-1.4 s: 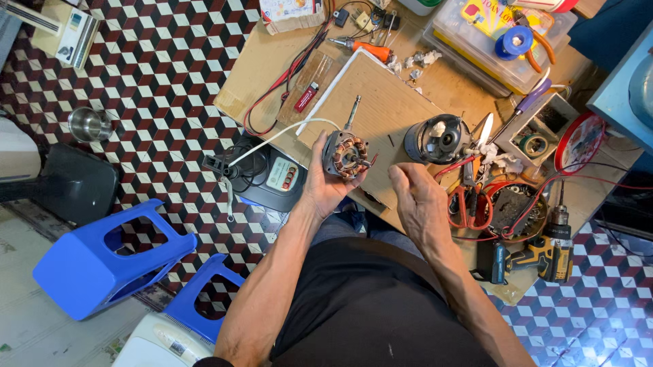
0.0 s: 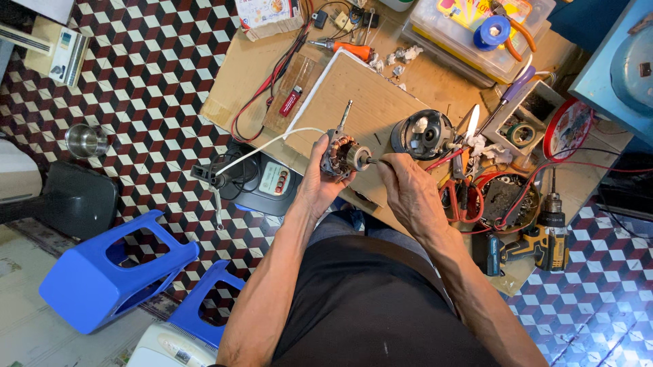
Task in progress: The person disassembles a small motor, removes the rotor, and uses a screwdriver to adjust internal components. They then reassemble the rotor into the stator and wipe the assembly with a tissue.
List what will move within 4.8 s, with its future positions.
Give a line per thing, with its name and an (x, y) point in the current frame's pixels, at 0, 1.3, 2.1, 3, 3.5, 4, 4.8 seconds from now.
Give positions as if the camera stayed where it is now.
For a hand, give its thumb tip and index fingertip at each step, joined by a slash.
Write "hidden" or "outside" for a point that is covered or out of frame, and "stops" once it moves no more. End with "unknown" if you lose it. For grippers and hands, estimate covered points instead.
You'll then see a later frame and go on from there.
motor stator with copper windings: (338, 155) (336, 138) (352, 128) (348, 134) stops
metal rotor with shaft: (358, 157) (481, 165) (513, 148) (481, 153) (465, 161) (459, 167) (451, 168)
left hand: (321, 138)/(343, 141) (316, 120)/(346, 127) (352, 114)/(349, 119) (346, 122)/(339, 124) (378, 148)/(380, 143) (409, 145)/(416, 143) (435, 169)/(439, 162)
right hand: (381, 170)/(385, 164) (527, 180)/(505, 183) (558, 169)/(533, 172) (526, 172)/(504, 175) (512, 179)/(490, 182) (506, 183)/(480, 185) (494, 186)/(471, 187)

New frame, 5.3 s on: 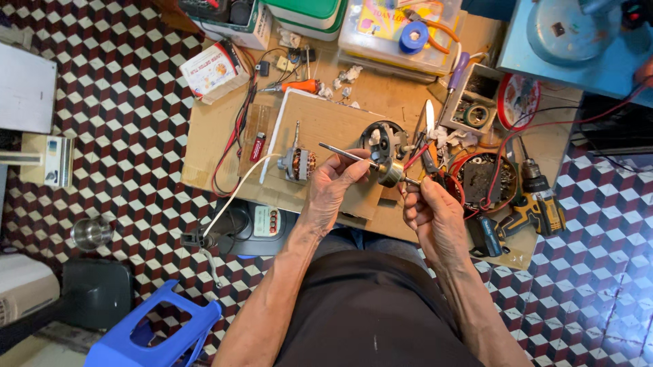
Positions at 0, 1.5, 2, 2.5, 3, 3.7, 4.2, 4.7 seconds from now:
metal rotor with shaft: (391, 172) (476, 96) (477, 80) (486, 75) (478, 78) (463, 112) (447, 150) (449, 154)
left hand: (363, 165)/(369, 155) (449, 77)/(450, 81) (458, 55)/(460, 60) (461, 52)/(459, 58) (461, 67)/(458, 65) (444, 100)/(450, 101) (423, 147)/(429, 144) (428, 149)/(436, 149)
right hand: (431, 182)/(409, 187) (514, 105)/(493, 129) (509, 97)/(488, 109) (524, 87)/(504, 113) (520, 83)/(501, 111) (507, 111)/(487, 140) (466, 168)/(468, 145) (471, 166)/(474, 150)

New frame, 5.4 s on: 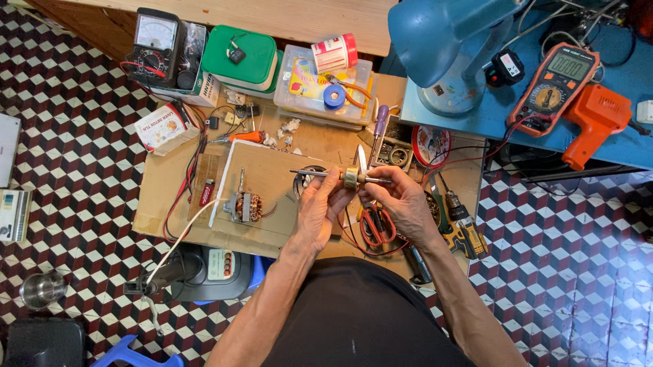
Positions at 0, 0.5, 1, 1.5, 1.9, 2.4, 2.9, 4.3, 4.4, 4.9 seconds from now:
motor stator with copper windings: (246, 207) (246, 207) (246, 207) (246, 207) (241, 207) (244, 205) (247, 201) (219, 197) (215, 198) (212, 201)
metal rotor with shaft: (350, 177) (355, 181) (351, 182) (320, 217) (320, 230) (308, 224) (311, 216) hidden hidden (297, 215)
left hand: (332, 173)/(340, 174) (326, 175)/(340, 177) (323, 179)/(340, 179) (287, 214)/(307, 212) (237, 219)/(219, 219) (217, 208)/(230, 214) (223, 195)/(239, 198) (193, 189)/(215, 188) (188, 188)/(215, 186) (183, 189)/(214, 186)
right hand: (371, 187)/(369, 176) (373, 184)/(369, 181) (385, 184)/(371, 190) (350, 221)/(344, 234) (348, 236)/(344, 251) (325, 229)/(320, 236) (327, 223)/(338, 217) (221, 216)/(217, 175) (219, 214)/(211, 172) (316, 224)/(327, 218)

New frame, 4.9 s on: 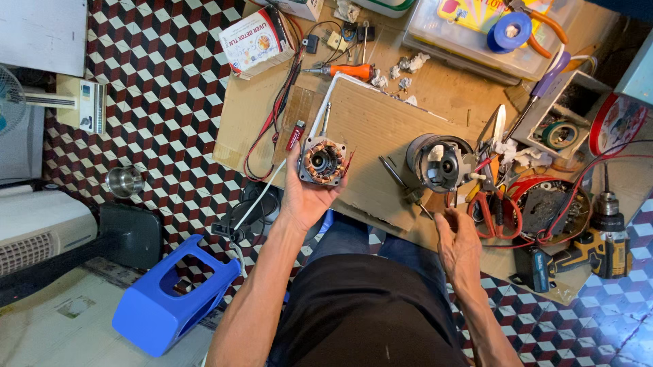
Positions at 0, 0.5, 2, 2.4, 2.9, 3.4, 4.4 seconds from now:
motor stator with copper windings: (322, 163) (329, 169) (344, 172) (345, 173) (347, 173) (353, 171) (346, 175)
metal rotor with shaft: (412, 195) (412, 197) (387, 181) (385, 182) (380, 182) (372, 176) (355, 173)
left hand: (296, 144)/(329, 146) (305, 149)/(336, 155) (324, 151)/(354, 160) (325, 151)/(354, 158) (328, 152)/(357, 159) (333, 152)/(363, 158) (323, 160)/(359, 164)
right hand: (438, 216)/(449, 207) (425, 216)/(421, 211) (401, 190)/(402, 192) (397, 192)/(399, 192) (392, 191)/(400, 197) (381, 185)/(396, 194) (364, 182)/(372, 171)

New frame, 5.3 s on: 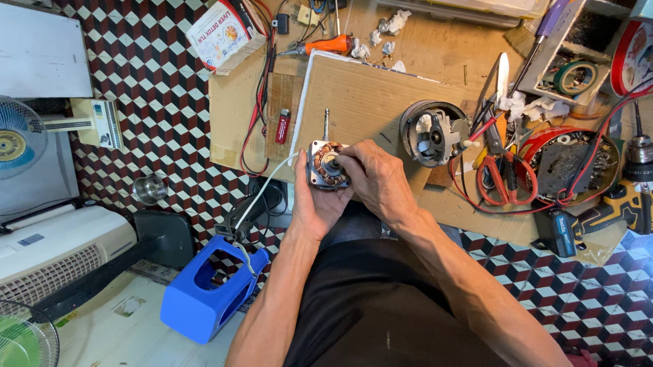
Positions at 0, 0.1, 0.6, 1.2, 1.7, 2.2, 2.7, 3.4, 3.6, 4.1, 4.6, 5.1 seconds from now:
motor stator with copper windings: (328, 165) (329, 165) (329, 160) (340, 151) (339, 165) (343, 211) (361, 241) (365, 223) (366, 218) (373, 205) (374, 212) (366, 215)
metal rotor with shaft: (331, 163) (332, 163) (330, 160) (341, 149) (342, 163) (349, 211) (365, 242) (366, 222) (368, 217) (375, 203) (376, 210) (368, 215)
left hand: (299, 152)/(333, 151) (299, 152)/(334, 152) (301, 145)/(341, 144) (314, 134)/(348, 130) (313, 154)/(343, 151) (311, 199)/(343, 192) (333, 223)/(365, 223) (333, 216)/(360, 205) (335, 211)/(361, 200) (342, 194)/(368, 186) (343, 202)/(372, 196) (334, 204)/(366, 197)
right hand: (341, 162)/(344, 153) (341, 162)/(345, 155) (411, 196)/(418, 173) outside outside (477, 172)/(478, 153) outside outside outside outside outside outside

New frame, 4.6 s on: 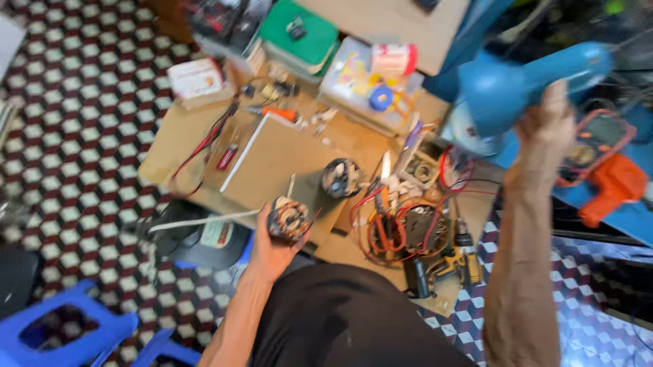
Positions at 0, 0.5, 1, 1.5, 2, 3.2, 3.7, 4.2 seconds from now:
motor stator with copper windings: (289, 220) (281, 222) (280, 218) (272, 216) (268, 213) (280, 190) (292, 218) (286, 210)
metal rotor with shaft: (291, 219) (283, 222) (281, 218) (273, 216) (270, 214) (281, 188) (293, 217) (287, 210)
round dark motor housing: (342, 178) (342, 178) (342, 178) (338, 174) (368, 131) (357, 137) stops
left hand: (266, 206)/(289, 208) (257, 208)/(284, 209) (257, 202)/(285, 206) (251, 198)/(277, 205) (249, 194)/(276, 201) (262, 174)/(286, 176) (265, 207)/(291, 204) (254, 204)/(288, 195)
right hand: (559, 92)/(535, 88) (536, 91)/(513, 89) (376, 200)/(381, 193) (346, 189)/(347, 182) (374, 143)/(369, 137) (487, 217)/(502, 212) (531, 136)/(556, 119) unknown

